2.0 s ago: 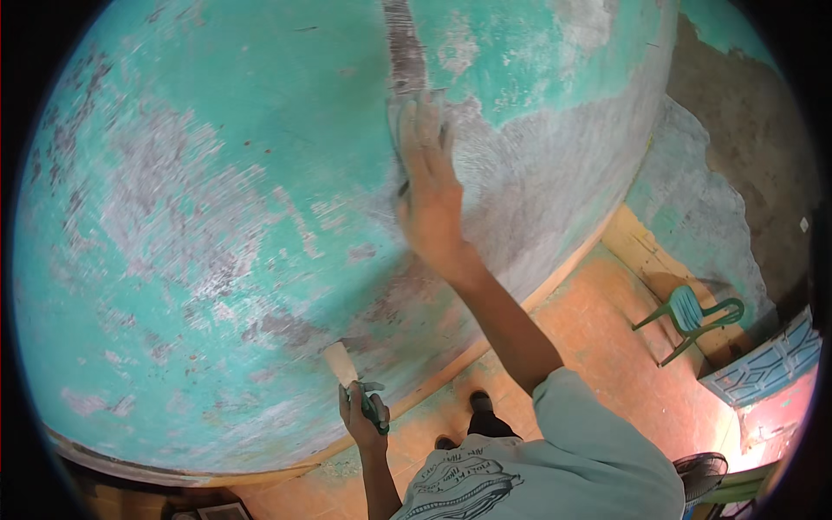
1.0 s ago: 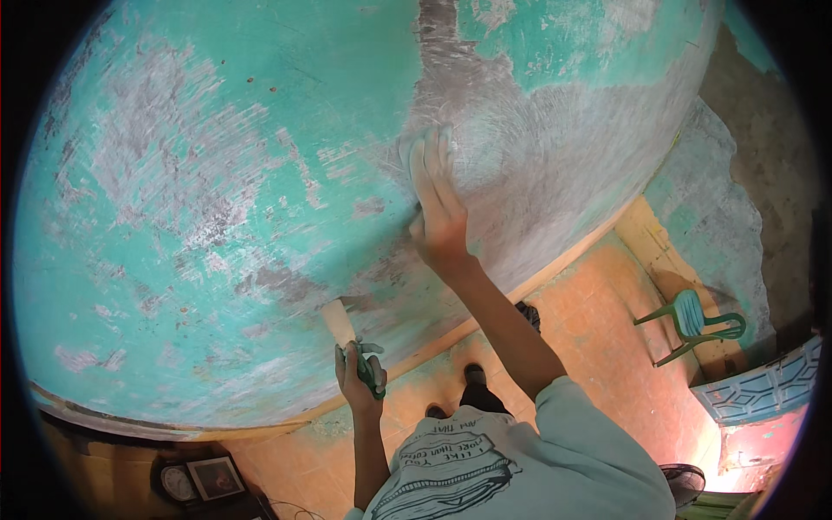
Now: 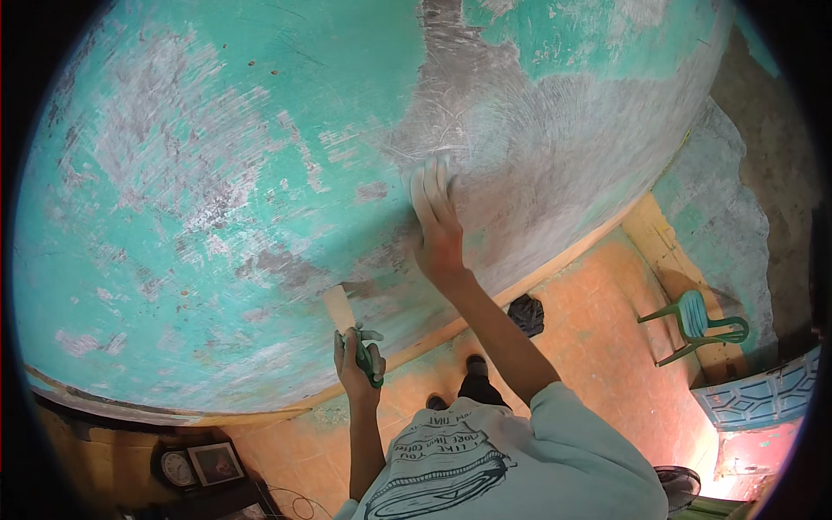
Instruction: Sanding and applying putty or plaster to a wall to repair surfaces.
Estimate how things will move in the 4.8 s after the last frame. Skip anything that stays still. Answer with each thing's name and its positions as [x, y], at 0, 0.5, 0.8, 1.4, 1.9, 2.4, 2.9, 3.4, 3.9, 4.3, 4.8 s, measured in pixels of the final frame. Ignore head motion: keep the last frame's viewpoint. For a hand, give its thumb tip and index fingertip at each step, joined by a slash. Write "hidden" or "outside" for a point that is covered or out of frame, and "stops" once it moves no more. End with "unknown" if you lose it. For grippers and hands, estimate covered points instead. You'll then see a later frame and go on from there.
folded piece of sandpaper: [430, 178] [430, 171] [428, 205] [428, 165] [417, 180] [425, 161] [428, 150] [410, 217] [426, 235] [416, 242] [423, 231]
right hand: [428, 215]/[418, 173] [422, 207]/[417, 167] [422, 229]/[417, 197] [421, 201]/[411, 163] [416, 218]/[405, 179] [420, 202]/[408, 159] [428, 195]/[419, 149] [413, 248]/[396, 218] [424, 258]/[407, 234] [418, 260]/[407, 234] [417, 252]/[412, 223]

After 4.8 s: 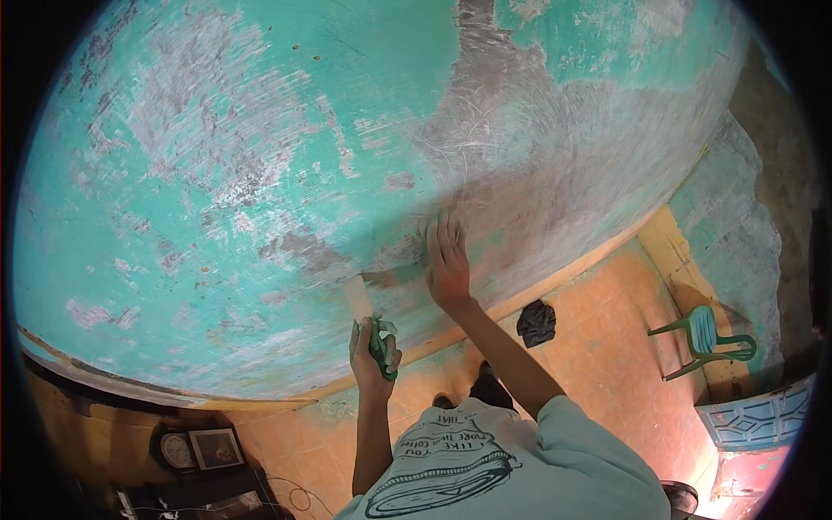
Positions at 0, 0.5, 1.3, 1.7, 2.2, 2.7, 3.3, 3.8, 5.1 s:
folded piece of sandpaper: [442, 227] [443, 200] [442, 239] [441, 225] [441, 205] [454, 219] [444, 191] [432, 181] [430, 227]
right hand: [436, 248]/[432, 218] [438, 222]/[434, 186] [438, 257]/[431, 226] unknown

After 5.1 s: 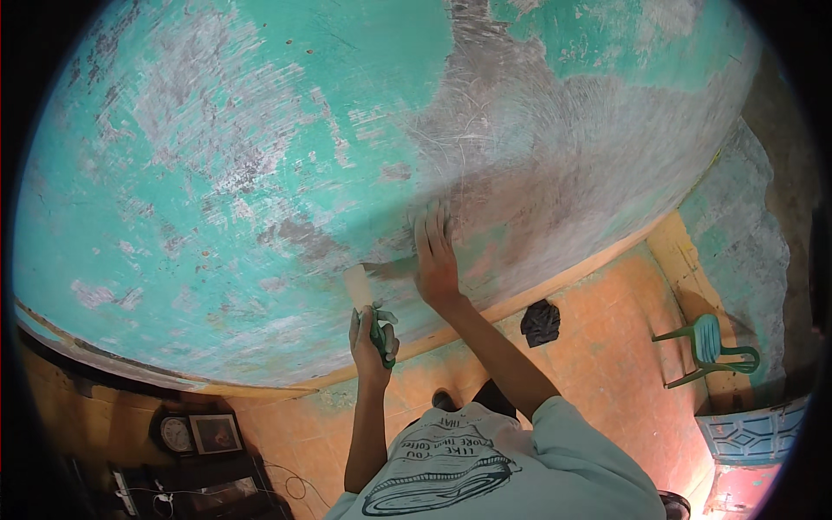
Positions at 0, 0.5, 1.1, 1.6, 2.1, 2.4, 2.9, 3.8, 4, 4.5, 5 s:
folded piece of sandpaper: [430, 220] [422, 206] [433, 175] [436, 185] [437, 193] [432, 167] [439, 144] [435, 181] [433, 170] [433, 171] [432, 158]
right hand: [427, 245]/[423, 213] [419, 234]/[413, 198] [426, 212]/[422, 169] [428, 216]/[426, 179] [428, 221]/[426, 184] [424, 209]/[420, 168] [433, 182]/[430, 140] [428, 214]/[422, 177] [426, 204]/[420, 165] [425, 207]/[422, 168] [424, 196]/[423, 156]

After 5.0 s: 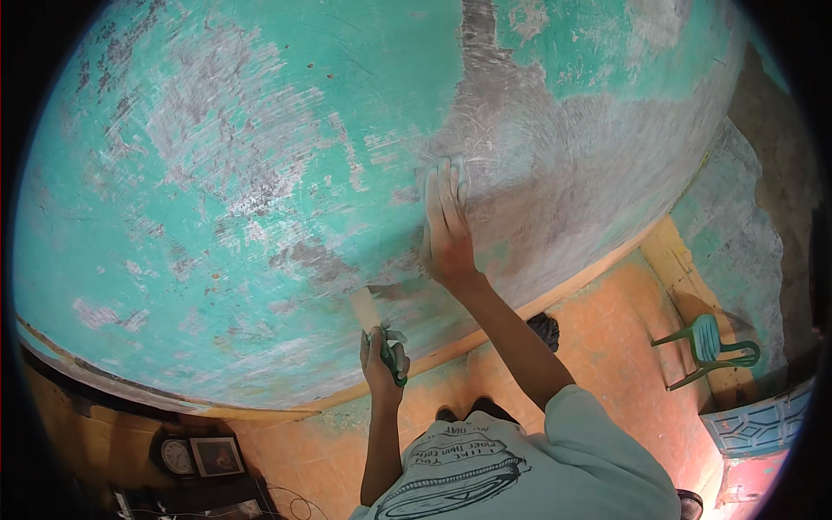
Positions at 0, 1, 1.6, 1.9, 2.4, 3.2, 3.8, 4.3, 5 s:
folded piece of sandpaper: [442, 179] [438, 179] [445, 207] [445, 206] [457, 210] [458, 221] [437, 185] [449, 191] [428, 155]
right hand: [434, 216]/[433, 177] [431, 220]/[428, 181] [437, 230]/[438, 194] [438, 232]/[437, 196] [449, 232]/[449, 200] [450, 244]/[453, 212] [433, 225]/[430, 185] [447, 218]/[441, 183] [432, 207]/[424, 165]

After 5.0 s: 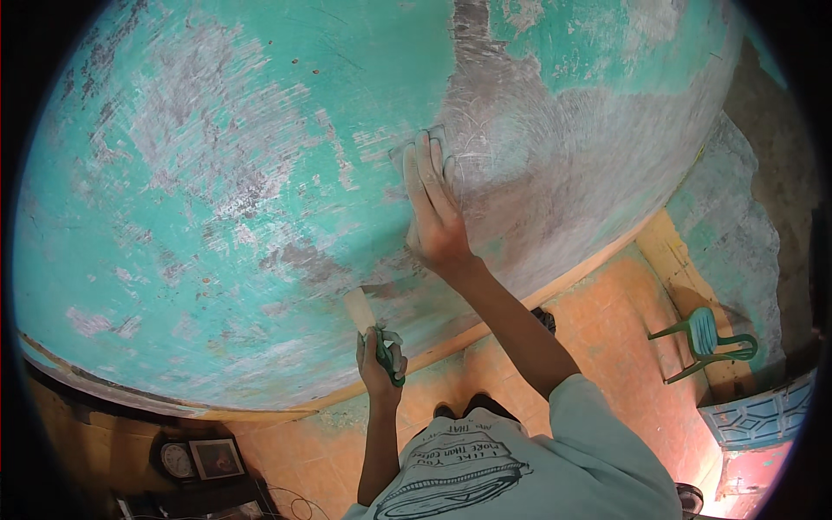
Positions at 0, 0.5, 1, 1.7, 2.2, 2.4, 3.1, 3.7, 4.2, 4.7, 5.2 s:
putty knife with green handle: [372, 334] [372, 334] [374, 333] [373, 335] [372, 334] [373, 334] [373, 334] [371, 334] [371, 336] [384, 352] [471, 359]
folded piece of sandpaper: [420, 151] [420, 156] [436, 192] [416, 152] [426, 180] [423, 170] [429, 184] [428, 203] [418, 182] [424, 302] [483, 338]
left hand: [370, 330]/[378, 330] [369, 331]/[377, 330] [369, 330]/[378, 329] [369, 332]/[378, 331] [369, 331]/[377, 329] [370, 330]/[378, 328] [369, 330]/[377, 329] [369, 330]/[378, 330] [368, 332]/[376, 329] [382, 349]/[393, 343] [483, 355]/[479, 351]
right hand: [426, 204]/[416, 161] [424, 205]/[411, 165] [431, 219]/[420, 183] [419, 194]/[408, 153] [424, 214]/[414, 176] [426, 212]/[416, 173] [427, 218]/[419, 181] [428, 235]/[420, 201] [421, 223]/[411, 187] [443, 324]/[423, 302] [494, 343]/[481, 329]

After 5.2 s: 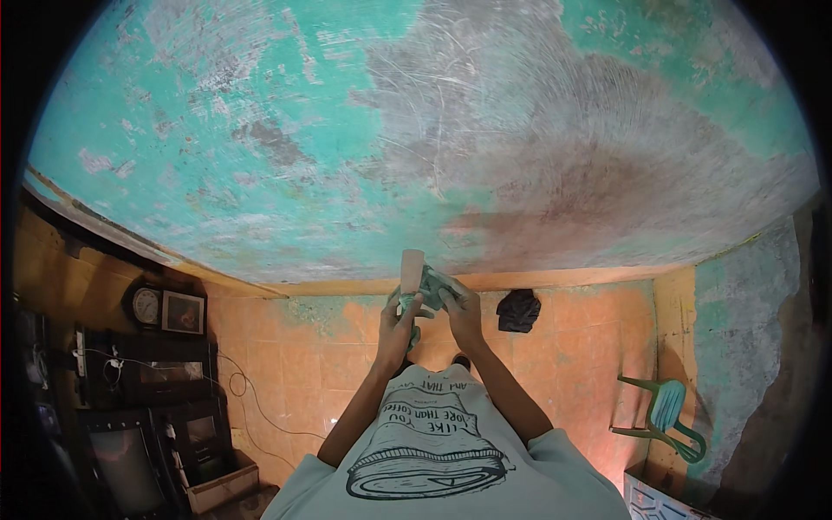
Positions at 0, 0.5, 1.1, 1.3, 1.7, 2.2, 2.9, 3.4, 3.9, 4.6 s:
putty knife with green handle: [408, 296] [462, 328] [516, 320] [502, 332] [496, 329] [499, 308] [548, 274] [547, 266] [554, 260] [561, 256]
folded piece of sandpaper: [433, 283] [466, 317] [465, 318] [478, 329] [476, 333] [474, 313] [527, 296] [480, 272] [493, 202] [467, 159]
left hand: [419, 297]/[421, 293] [459, 328]/[467, 337] [475, 335]/[468, 326] [483, 354]/[475, 329] [473, 360]/[466, 336] [473, 323]/[467, 315] [527, 299]/[518, 296] [487, 275]/[486, 275] [508, 205]/[491, 192] [492, 167]/[472, 157]
right hand: [441, 293]/[435, 274] [476, 329]/[469, 320] [524, 313]/[515, 310] [502, 324]/[499, 320] [483, 329]/[488, 317] [494, 302]/[490, 298] [540, 283]/[538, 276] [538, 266]/[539, 268] [547, 259]/[548, 263] [550, 256]/[548, 258]

